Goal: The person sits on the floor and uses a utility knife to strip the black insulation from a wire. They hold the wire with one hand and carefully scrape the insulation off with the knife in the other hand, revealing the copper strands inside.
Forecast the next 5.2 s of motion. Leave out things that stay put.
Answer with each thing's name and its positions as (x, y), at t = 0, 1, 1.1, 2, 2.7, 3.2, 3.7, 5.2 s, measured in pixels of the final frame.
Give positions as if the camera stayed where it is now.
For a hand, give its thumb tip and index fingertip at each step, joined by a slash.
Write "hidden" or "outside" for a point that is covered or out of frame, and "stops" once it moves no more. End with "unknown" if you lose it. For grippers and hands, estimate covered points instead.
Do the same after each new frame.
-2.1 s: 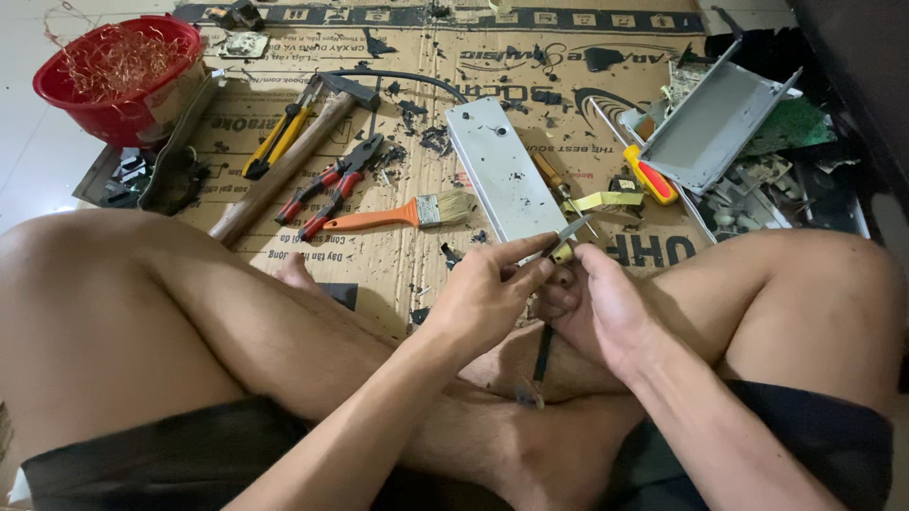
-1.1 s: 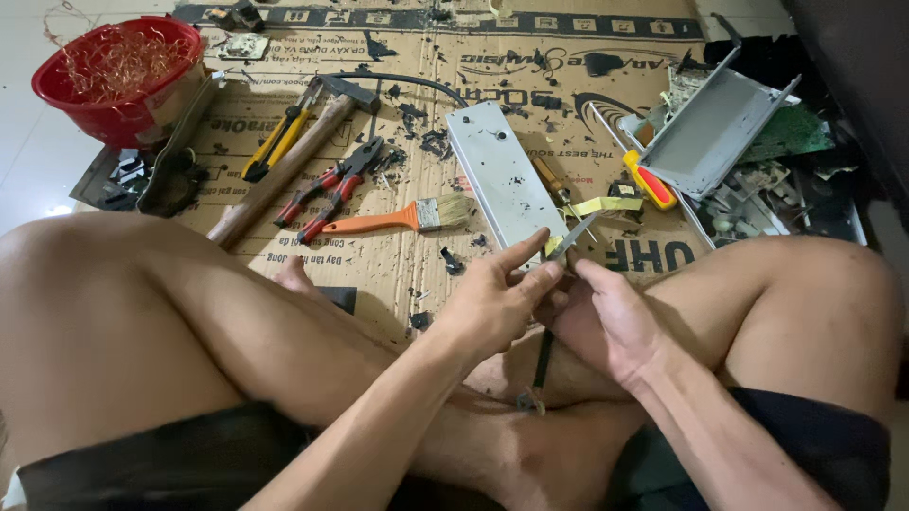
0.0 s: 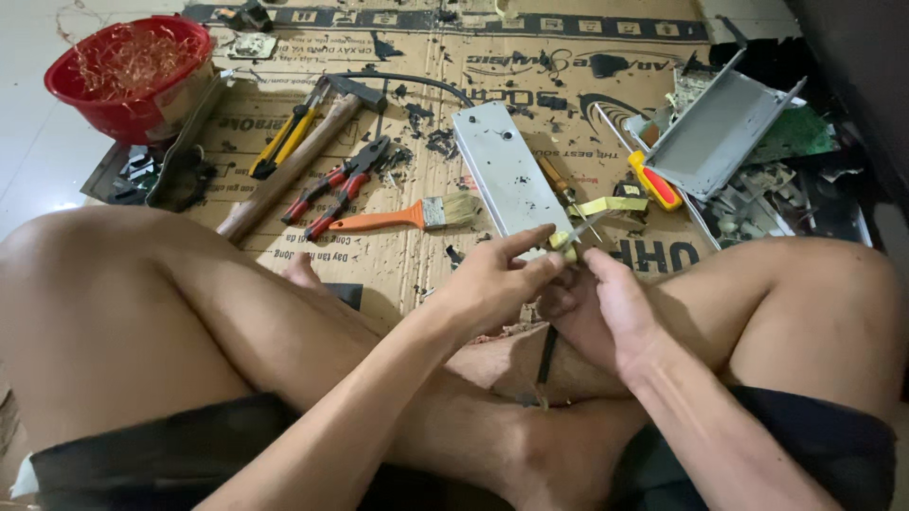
left hand: (552, 257)/(554, 231) (560, 250)/(560, 236) (553, 255)/(553, 240) (556, 255)/(556, 228) (547, 254)/(551, 230) (533, 253)/(531, 220) (536, 262)/(544, 238) (545, 263)/(539, 236)
right hand: (574, 245)/(565, 256) (572, 249)/(561, 259) (576, 246)/(568, 257) (563, 253)/(563, 254) (564, 249)/(563, 246) (572, 243)/(566, 255) (577, 235)/(536, 239) (555, 258)/(548, 241)

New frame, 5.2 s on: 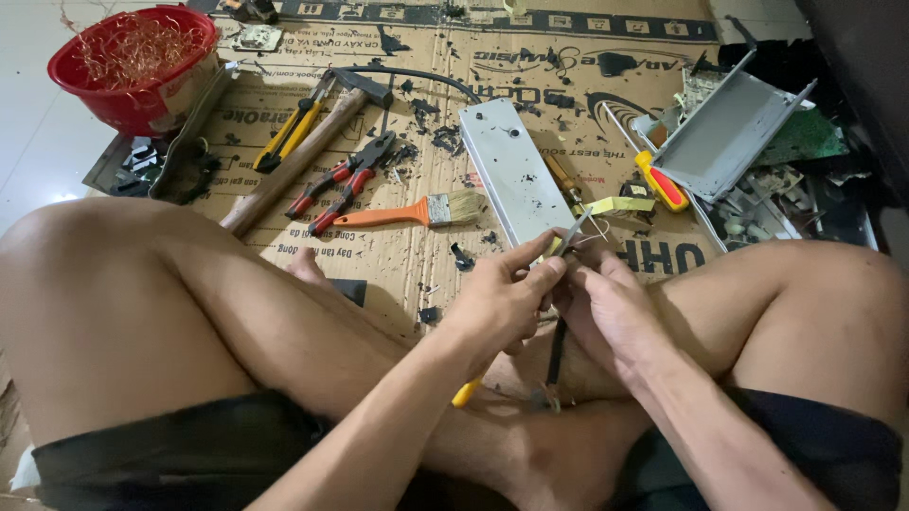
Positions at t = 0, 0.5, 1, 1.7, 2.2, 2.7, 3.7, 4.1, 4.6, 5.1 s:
yellow-handled utility knife: (555, 254) (551, 242) (548, 242) (550, 246) (554, 252) (565, 246) (572, 248) (558, 236) (545, 228) (565, 241)
small yellow-taped transformer coil: (555, 248) (556, 246) (557, 248) (557, 247) (566, 246) (573, 240) (572, 240) (574, 239) (571, 242) (576, 247)
left hand: (554, 264)/(547, 236) (550, 259)/(552, 236) (550, 262)/(549, 240) (548, 260)/(545, 238) (558, 262)/(561, 236) (570, 258)/(561, 232) (567, 259)/(562, 228) (565, 252)/(561, 230) (546, 228)/(546, 236) (557, 246)/(560, 229)
right hand: (562, 259)/(555, 241) (562, 257)/(552, 233) (559, 255)/(551, 232) (563, 260)/(555, 241) (565, 245)/(559, 231) (578, 250)/(571, 233) (581, 239)/(561, 236) (581, 237)/(561, 228) (586, 249)/(574, 256) (593, 234)/(567, 254)

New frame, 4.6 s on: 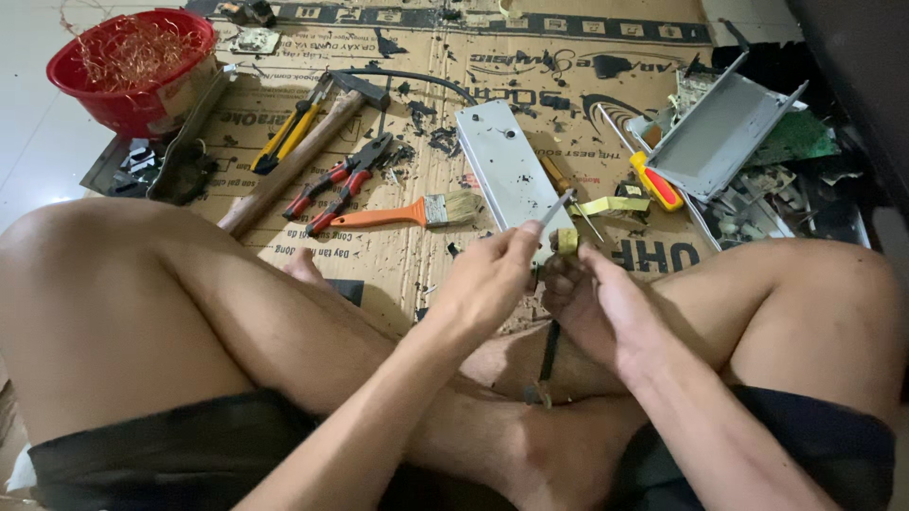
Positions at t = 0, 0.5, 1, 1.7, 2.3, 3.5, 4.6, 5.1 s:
yellow-handled utility knife: (538, 227) (559, 240) (571, 248) (571, 247) (571, 250) (571, 247) (556, 235) (568, 246)
left hand: (539, 226)/(540, 235) (550, 244)/(554, 228) (561, 257)/(560, 235) (561, 258)/(556, 237) (572, 257)/(565, 231) (576, 257)/(571, 235) (566, 248)/(571, 236) (572, 254)/(568, 227)
right hand: (581, 248)/(568, 255) (587, 233)/(561, 253) (584, 235)/(574, 262) (585, 242)/(567, 264) (579, 245)/(568, 260) (578, 242)/(563, 258) (579, 243)/(549, 252) (582, 243)/(552, 250)

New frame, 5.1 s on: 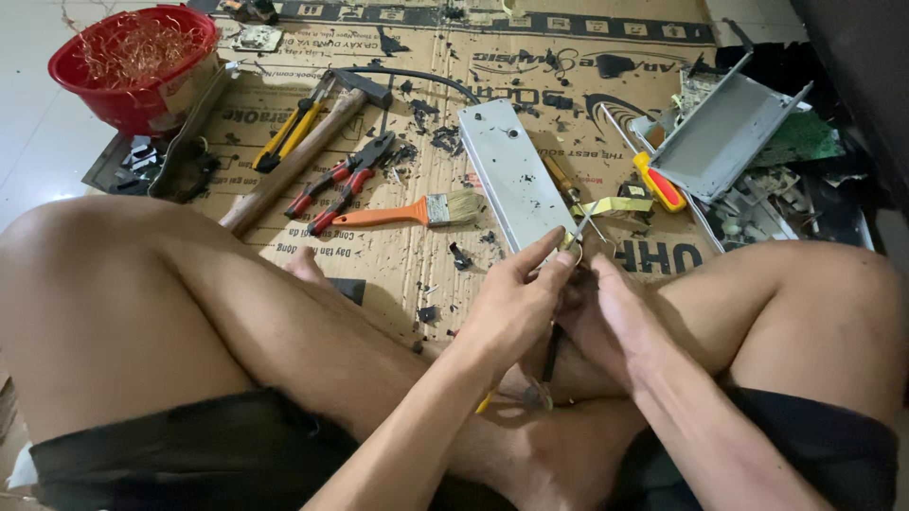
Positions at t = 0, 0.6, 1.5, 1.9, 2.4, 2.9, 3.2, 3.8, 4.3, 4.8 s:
yellow-handled utility knife: (570, 246) (571, 241) (565, 238) (564, 233) (501, 238) (508, 235) (510, 246) (485, 253) (481, 250) (499, 245)
small yellow-taped transformer coil: (572, 247) (578, 252) (572, 251) (574, 243) (565, 249) (551, 255) (544, 257) stops
left hand: (574, 254)/(569, 227) (567, 253)/(569, 231) (553, 250)/(561, 230) (559, 248)/(564, 232) (553, 241)/(551, 240) (534, 254)/(533, 259) (536, 257)/(533, 276) (514, 252)/(517, 264) (531, 258)/(528, 260) (538, 258)/(527, 279)
right hand: (583, 242)/(553, 249) (572, 249)/(548, 262) (578, 250)/(546, 254) (577, 250)/(550, 253) (585, 231)/(551, 251) (554, 242)/(554, 260) (553, 242)/(537, 259) (562, 238)/(560, 258) (560, 234)/(552, 255) (555, 241)/(540, 258)

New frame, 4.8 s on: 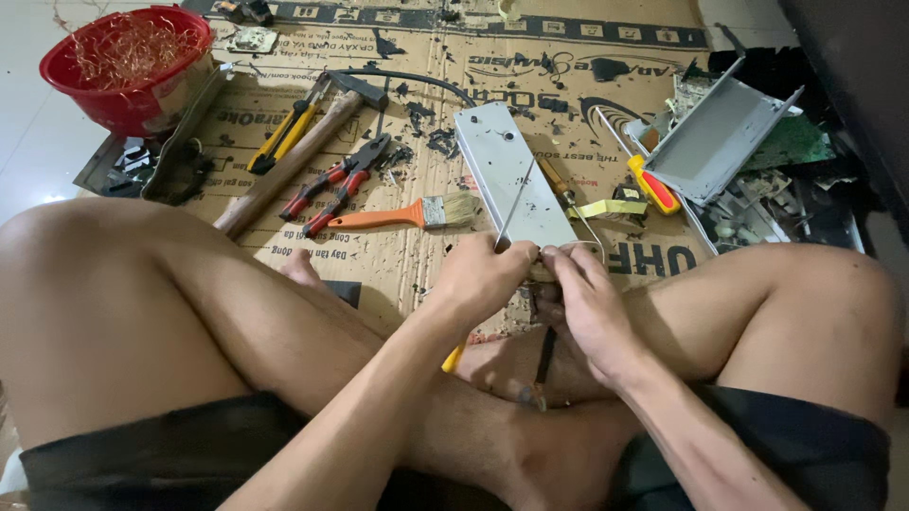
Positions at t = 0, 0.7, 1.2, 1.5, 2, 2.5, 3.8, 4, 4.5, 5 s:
yellow-handled utility knife: (496, 247) (551, 260) (565, 260) (568, 265) (572, 269) (575, 264) (539, 246) (516, 253) (515, 250) (520, 247)
small yellow-taped transformer coil: (541, 265) (570, 251) (577, 256) (581, 259) (582, 258) (588, 259) (583, 260) (577, 258) (554, 269) (553, 262)
left hand: (534, 260)/(523, 281) (555, 253)/(557, 231) (565, 264)/(574, 236) (579, 272)/(578, 244) (582, 282)/(579, 248) (596, 277)/(591, 253) (548, 255)/(549, 237) (570, 265)/(561, 258) (534, 266)/(527, 272) (540, 263)/(528, 278)
right hand: (551, 243)/(536, 260) (579, 241)/(553, 243) (593, 252)/(567, 248) (592, 255)/(576, 261) (594, 250)/(576, 262) (593, 229)/(569, 242) (594, 243)/(580, 260) (586, 241)/(571, 259) (556, 249)/(553, 261) (543, 275)/(540, 279)

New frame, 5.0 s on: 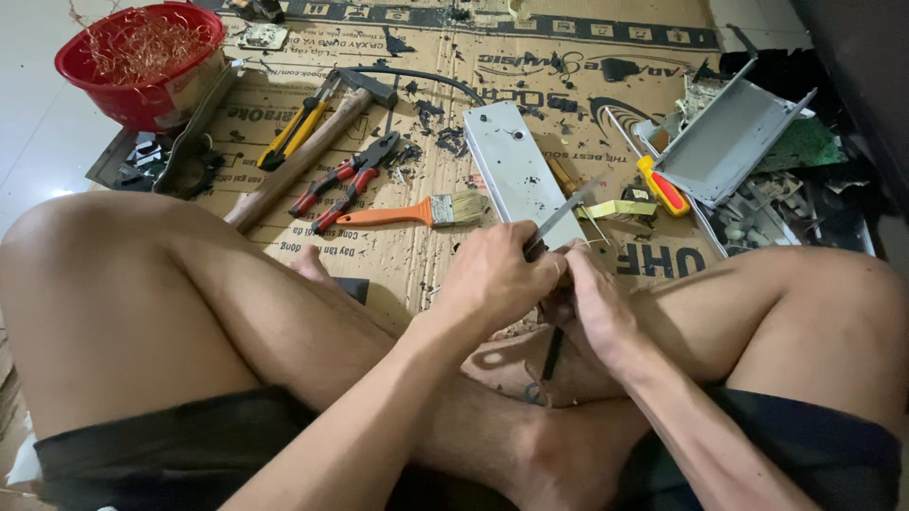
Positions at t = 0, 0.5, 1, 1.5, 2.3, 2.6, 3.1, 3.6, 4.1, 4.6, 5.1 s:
yellow-handled utility knife: (530, 246) (511, 246) (510, 242) (517, 242) (566, 260) (571, 264) (577, 267) (581, 264) (588, 267) (579, 255) (524, 231)
small yellow-taped transformer coil: (562, 261) (559, 257) (548, 255) (563, 253) (581, 250) (583, 249) (584, 253) (585, 255) stops
left hand: (550, 261)/(537, 277) (540, 251)/(540, 261) (537, 261)/(537, 270) (529, 240)/(529, 272) (560, 263)/(559, 244) (566, 259)/(573, 234) (582, 277)/(587, 249) (585, 276)/(584, 249) (588, 278)/(580, 239) (574, 266)/(582, 242) (534, 242)/(538, 227)
right hand: (552, 274)/(548, 278) (568, 253)/(559, 267) (544, 228)/(557, 250) (562, 248)/(542, 276) (592, 250)/(556, 248) (588, 258)/(557, 251) (580, 235)/(569, 257) (577, 245)/(563, 261) (575, 243)/(560, 260) (578, 248)/(571, 264) (582, 241)/(569, 259)

